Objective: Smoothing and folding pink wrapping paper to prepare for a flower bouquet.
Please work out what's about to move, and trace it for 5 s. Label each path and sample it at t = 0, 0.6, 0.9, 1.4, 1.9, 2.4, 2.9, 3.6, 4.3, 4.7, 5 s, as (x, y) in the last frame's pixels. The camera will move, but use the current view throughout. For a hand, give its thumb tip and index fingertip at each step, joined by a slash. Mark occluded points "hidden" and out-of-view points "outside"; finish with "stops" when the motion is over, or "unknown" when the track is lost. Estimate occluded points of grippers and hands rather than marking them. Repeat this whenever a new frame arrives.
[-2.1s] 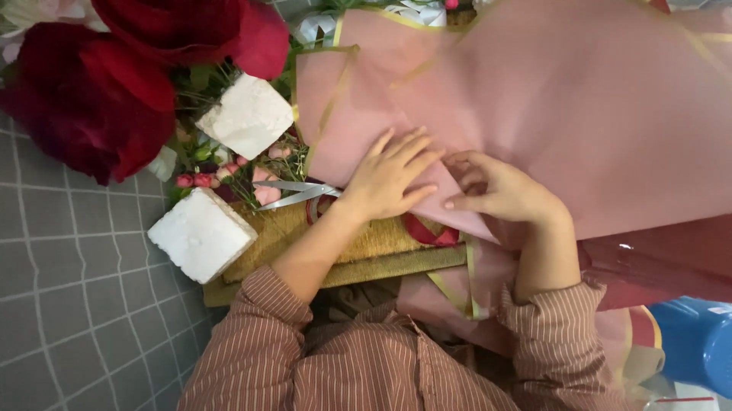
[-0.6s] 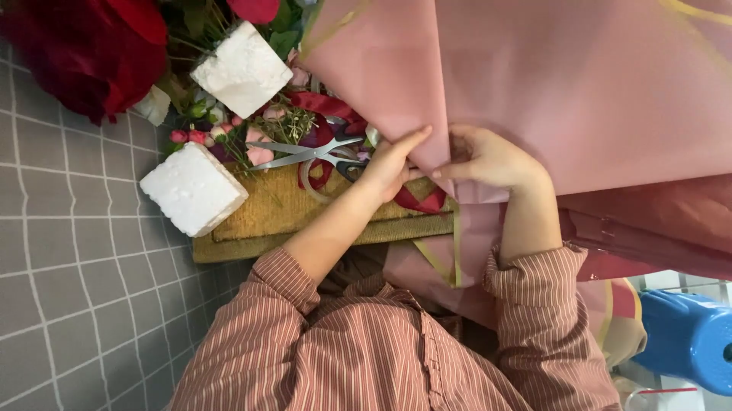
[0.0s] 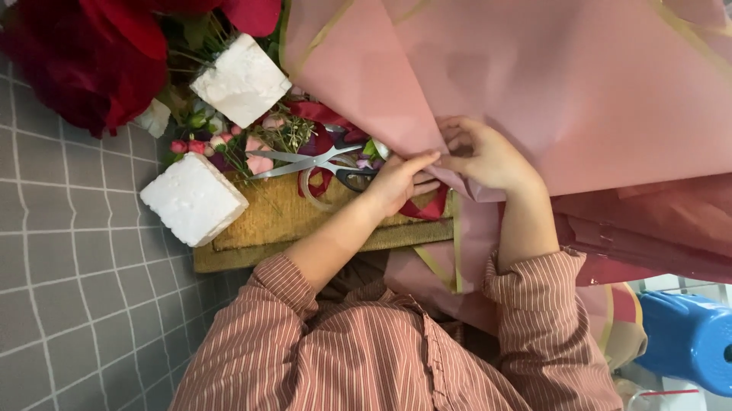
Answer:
pink wrapping paper with gold edges: (520, 66) (519, 60) (514, 59) (515, 71) (509, 68) (499, 66) (490, 62) (480, 70) (483, 69) (515, 59) (546, 83)
left hand: (439, 154)/(430, 144) (434, 144)/(423, 143) (435, 144)/(427, 143) (454, 164)/(455, 170) (451, 121)/(453, 125) (417, 121)/(422, 114) (412, 120)/(412, 107) (411, 123)/(412, 101) (427, 119)/(420, 81) (446, 144)/(434, 92) (444, 129)/(429, 89)
right hand: (433, 164)/(434, 125) (430, 173)/(435, 153) (431, 159)/(432, 140) (439, 138)/(438, 119) (438, 138)/(446, 128) (433, 135)/(442, 104) (427, 98)/(424, 85) (427, 113)/(417, 104) (431, 108)/(432, 100) (465, 71)/(465, 66) (721, 40)/outside

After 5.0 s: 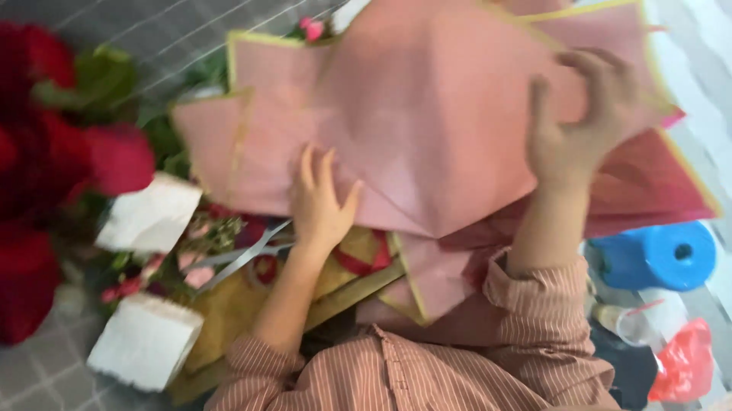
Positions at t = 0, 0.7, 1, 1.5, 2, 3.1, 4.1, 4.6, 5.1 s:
pink wrapping paper with gold edges: (429, 114) (462, 116) (432, 106) (448, 105) (443, 118) (392, 108) (402, 117) (406, 121) (408, 118)
left hand: (358, 182)/(330, 151) (445, 194)/(433, 151) (443, 200)/(441, 155) (446, 209)/(445, 160) (445, 205)/(444, 159) (443, 207)/(441, 159) (443, 218)/(439, 159) (437, 204)/(434, 153) (440, 207)/(438, 155)
right hand: (538, 71)/(551, 65) (554, 134)/(657, 97) (506, 134)/(629, 95) (607, 146)/(728, 175) (476, 197)/(525, 164) (474, 204)/(502, 180) (450, 224)/(491, 190) (444, 227)/(474, 188) (453, 222)/(491, 198)

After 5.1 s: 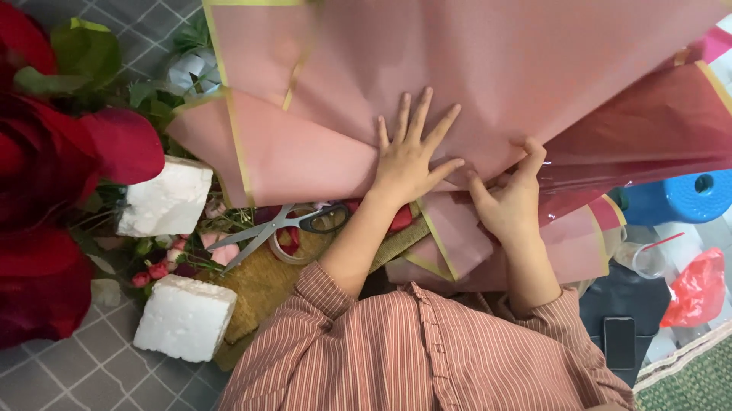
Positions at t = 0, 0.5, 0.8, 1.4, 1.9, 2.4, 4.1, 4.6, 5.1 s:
pink wrapping paper with gold edges: (423, 69) (429, 68) (408, 72) (428, 72) (387, 69) (380, 63) (393, 72) (418, 76) (415, 80)
left hand: (462, 163)/(458, 108) (457, 168)/(462, 110) (455, 166)/(462, 112) (455, 168)/(479, 136) (421, 144)/(439, 105) (413, 106)/(405, 88) unknown
right hand: (477, 178)/(517, 149) (466, 176)/(510, 126) (464, 186)/(474, 129) (485, 168)/(546, 116) (419, 169)/(421, 123) (435, 167)/(424, 141) (465, 184)/(463, 172) (459, 184)/(463, 182) (455, 184)/(458, 170)

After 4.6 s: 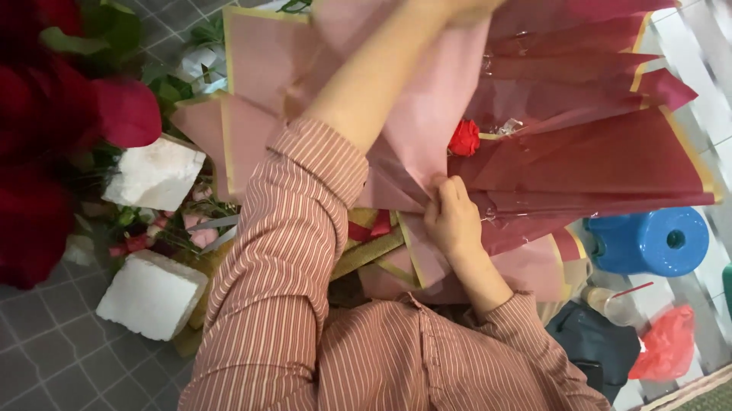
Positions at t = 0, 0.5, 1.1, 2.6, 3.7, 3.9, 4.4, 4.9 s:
pink wrapping paper with gold edges: (406, 97) (400, 98) (343, 91) (333, 106) (341, 97) (340, 94) (337, 99) (325, 102)
right hand: (433, 201)/(437, 199) (431, 202)/(435, 188) (413, 218)/(416, 181) (372, 164)/(372, 125) (357, 182)/(367, 134) (359, 182)/(364, 135) (393, 175)/(383, 142) (358, 192)/(343, 160)

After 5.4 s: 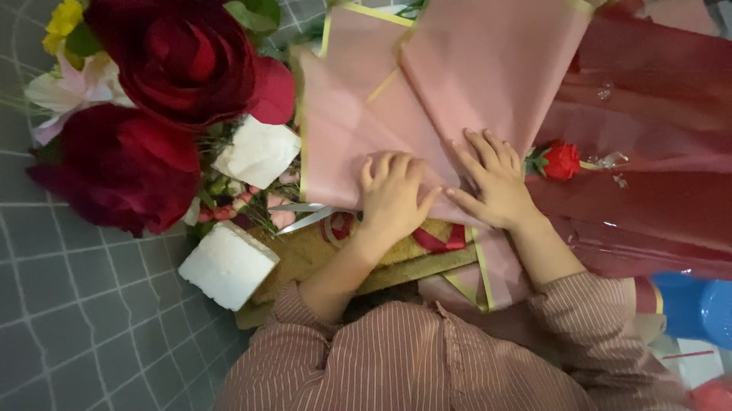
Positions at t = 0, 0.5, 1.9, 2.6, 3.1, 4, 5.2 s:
pink wrapping paper with gold edges: (435, 103) (431, 105) (439, 101) (450, 95) (479, 93) (508, 89) (526, 105)
left hand: (439, 189)/(423, 165) (443, 203)/(437, 164) (470, 198)/(465, 159) (444, 148)/(445, 137) (480, 198)/(471, 152) (484, 197)/(482, 161) (492, 213)/(522, 194)
right hand: (446, 196)/(452, 144) (444, 192)/(451, 141) (472, 164)/(482, 130) (506, 158)/(516, 134) (513, 167)/(552, 176) (593, 128)/(702, 127) (599, 148)/(686, 125)

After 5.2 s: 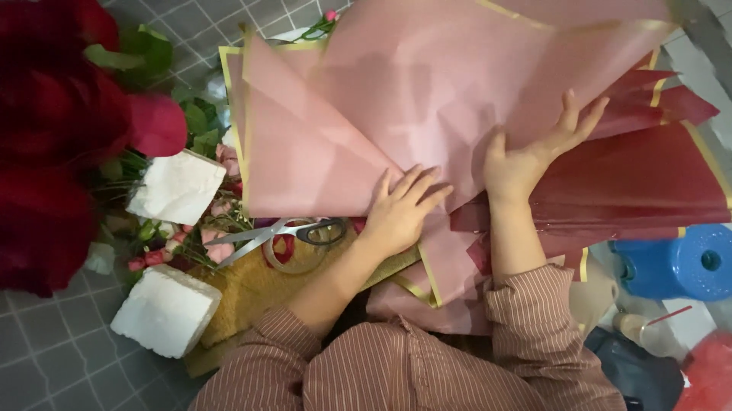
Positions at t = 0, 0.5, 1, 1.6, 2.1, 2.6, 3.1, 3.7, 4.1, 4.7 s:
pink wrapping paper with gold edges: (429, 100) (399, 101) (376, 106) (362, 115) (357, 115) (358, 114) (341, 106) (349, 117) (347, 123) (364, 131)
left hand: (427, 210)/(449, 186) (450, 226)/(457, 194) (448, 229)/(444, 204) (441, 234)/(436, 215) (443, 238)/(448, 209) (428, 208)/(431, 195) (390, 173)/(370, 144) (391, 182)/(364, 137) (414, 193)/(366, 132) (435, 213)/(415, 177)
right hand: (506, 129)/(568, 93) (460, 130)/(532, 94) (444, 145)/(465, 96) (402, 161)/(395, 124) (435, 147)/(408, 126) (413, 164)/(403, 130) (399, 168)/(395, 131) (398, 168)/(397, 128) (406, 163)/(406, 142) (450, 136)/(460, 114)

